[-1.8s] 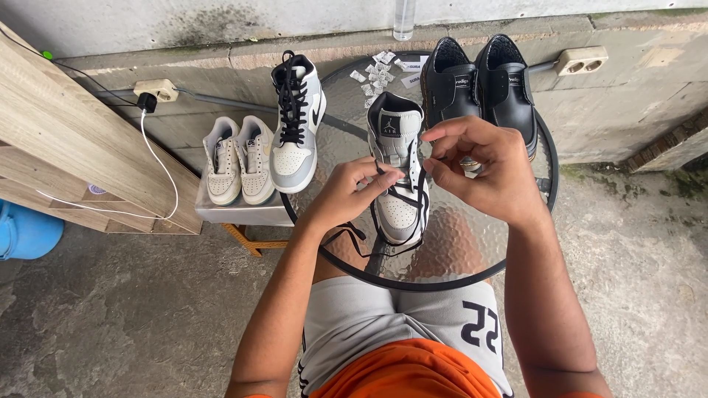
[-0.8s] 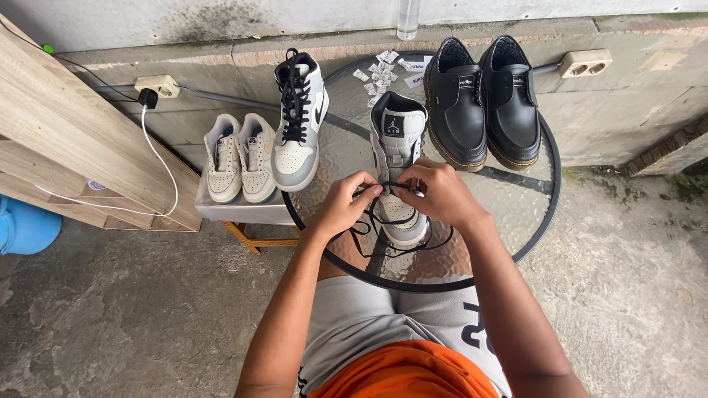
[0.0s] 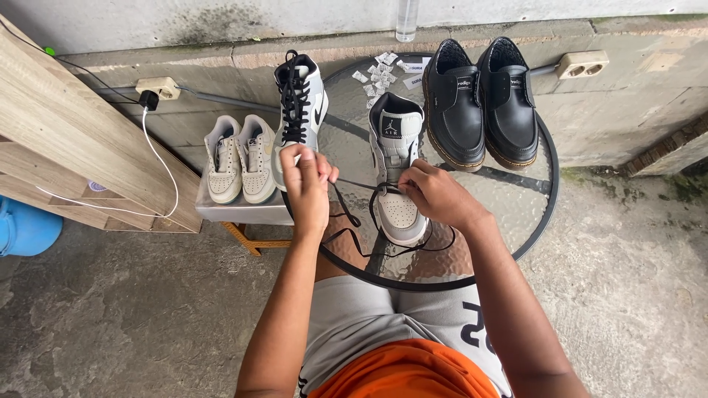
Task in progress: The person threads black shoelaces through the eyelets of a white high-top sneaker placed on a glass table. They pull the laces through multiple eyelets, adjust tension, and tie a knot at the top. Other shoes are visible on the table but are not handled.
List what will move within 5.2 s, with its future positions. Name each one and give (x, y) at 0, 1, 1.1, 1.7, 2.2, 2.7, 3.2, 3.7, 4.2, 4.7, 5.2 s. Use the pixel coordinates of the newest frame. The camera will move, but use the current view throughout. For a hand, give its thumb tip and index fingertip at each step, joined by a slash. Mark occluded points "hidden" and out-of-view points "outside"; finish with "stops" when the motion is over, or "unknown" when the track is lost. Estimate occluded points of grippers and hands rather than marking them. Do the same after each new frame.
black shoelace: (387, 188) (387, 174) (387, 173) (391, 176) (388, 176) (398, 179) (407, 186) stops
left hand: (305, 151)/(309, 152) (355, 175)/(353, 177) (365, 184)/(356, 174) (375, 189)/(377, 192) (369, 183)/(366, 187) (398, 194)/(403, 172) (407, 191)/(408, 184) (407, 191)/(407, 183) (402, 190)/(403, 191) (389, 190)/(391, 190) (388, 196)/(390, 171)
right hand: (406, 191)/(403, 186) (409, 182)/(407, 178) (410, 181)/(409, 178) (411, 182)/(413, 178) (403, 185)/(405, 179) (411, 183)/(410, 177) (430, 193)/(424, 177) (422, 188)/(421, 186) (423, 181)/(423, 190) (421, 182)/(422, 190) (430, 174)/(426, 190)

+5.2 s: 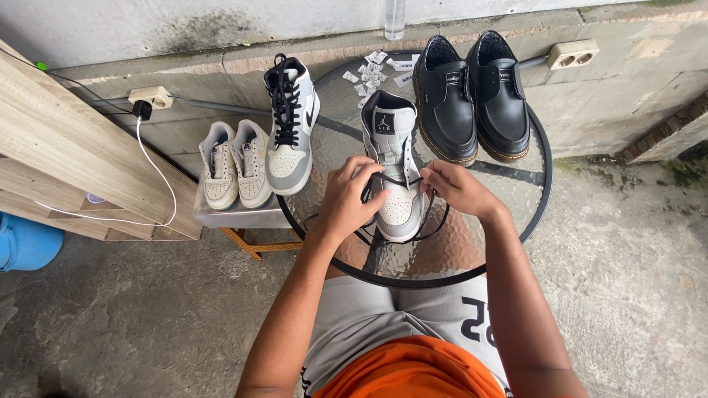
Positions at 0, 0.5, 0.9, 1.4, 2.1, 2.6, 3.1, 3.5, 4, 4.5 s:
left hand: (383, 195)/(384, 169) (381, 194)/(377, 179) (381, 211)/(378, 195) (377, 189)/(377, 174) (377, 186)/(378, 174) (378, 203)/(379, 202) (382, 219)/(391, 215) (401, 185)/(403, 172) (401, 174)/(404, 172) (386, 196)/(375, 197)
right hand: (424, 171)/(421, 187) (475, 143)/(465, 134) (507, 159)/(496, 160) (532, 150)/(514, 152) (459, 164)/(458, 157) (492, 147)/(460, 131) (470, 147)/(462, 125) (445, 195)/(430, 115) (408, 204)/(395, 124) (456, 148)/(453, 143)

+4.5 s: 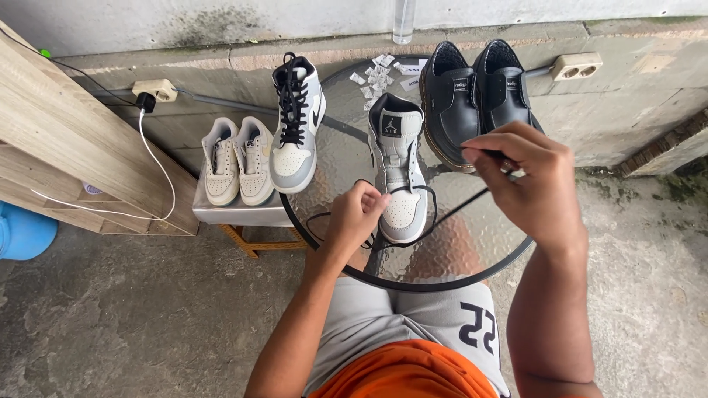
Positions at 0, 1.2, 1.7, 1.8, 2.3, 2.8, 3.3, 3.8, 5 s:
black shoelace: (398, 189) (382, 185) (380, 187) (379, 188) (377, 189) (379, 191) (383, 187) stops
left hand: (389, 197)/(377, 198) (374, 193)/(375, 189) (370, 191)/(373, 188) (370, 191)/(373, 188) (369, 190)/(371, 190) (371, 189)/(372, 190) (327, 179)/(333, 178) (375, 191)/(369, 187) (332, 175)/(339, 176)
right hand: (464, 152)/(462, 147) (392, 186)/(385, 172) (391, 191)/(384, 180) (390, 191)/(383, 183) (389, 191)/(382, 193) (385, 190)/(382, 188) (406, 184)/(399, 173) (424, 180)/(425, 175) (406, 180)/(412, 181)

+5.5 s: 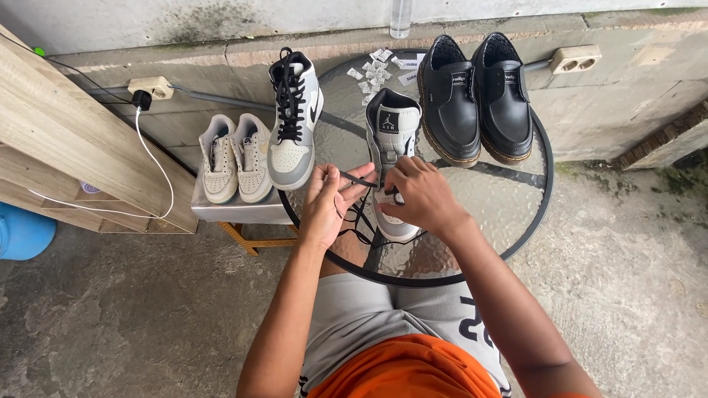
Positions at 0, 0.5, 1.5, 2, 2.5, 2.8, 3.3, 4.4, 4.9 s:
left hand: (334, 168)/(337, 170) (335, 163)/(334, 164) (340, 178)/(345, 181) (373, 195)/(372, 192) (347, 180)/(351, 180) (327, 172)/(332, 176) (354, 188)/(346, 190) (360, 187)/(364, 187) (362, 191)/(360, 178)
right hand: (382, 208)/(392, 189) (386, 195)/(389, 179) (389, 192)/(386, 185) (396, 183)/(387, 179) (394, 181)/(385, 176) (392, 188)/(384, 179) (402, 200)/(394, 187) (422, 185)/(414, 179) (421, 183)/(417, 175)

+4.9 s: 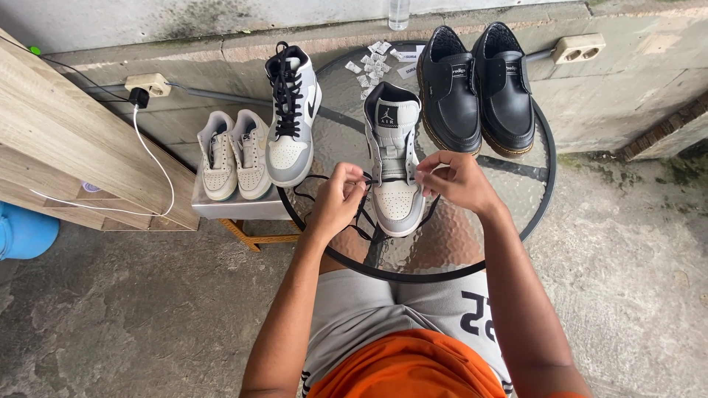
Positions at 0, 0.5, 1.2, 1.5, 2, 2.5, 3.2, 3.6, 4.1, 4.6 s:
black shoelace: (387, 180) (388, 181) (389, 179) (390, 179) (391, 180) (391, 179) (391, 193) (386, 192) (397, 203) (399, 200)
left hand: (362, 186)/(359, 173) (371, 183)/(375, 182) (352, 180)/(354, 179) (370, 178)/(370, 174) (371, 181)/(372, 182) (357, 176)/(359, 177) (363, 170)/(364, 170) (380, 180)/(375, 184) (367, 179)/(368, 187) (361, 167)/(363, 179)
right hand: (421, 177)/(416, 169) (417, 183)/(414, 181) (414, 183)/(413, 178) (415, 182)/(413, 180) (419, 178)/(421, 185) (435, 176)/(438, 192) (395, 220)/(374, 162) (330, 226)/(332, 261) (472, 134)/(464, 146) (544, 102)/(515, 100)

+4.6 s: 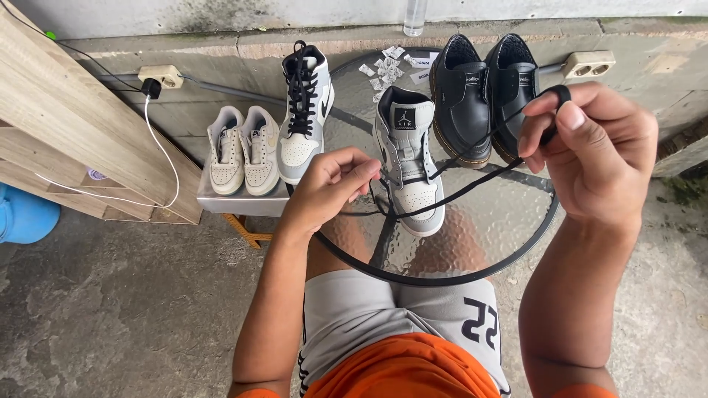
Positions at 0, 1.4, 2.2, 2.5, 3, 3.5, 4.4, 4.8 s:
black shoelace: (415, 202) (410, 182) stops
left hand: (378, 167)/(378, 180) (391, 182)/(391, 174) (365, 186)/(367, 188) (365, 176)/(366, 172) (393, 180)/(392, 183) (374, 188)/(374, 187) (397, 181)/(395, 188) (374, 183)/(377, 188)
right hand: (566, 113)/(536, 109) (453, 172)/(439, 165) (420, 184)/(430, 174) (421, 184)/(429, 175) (419, 184)/(429, 176) (421, 184)/(430, 175) stops

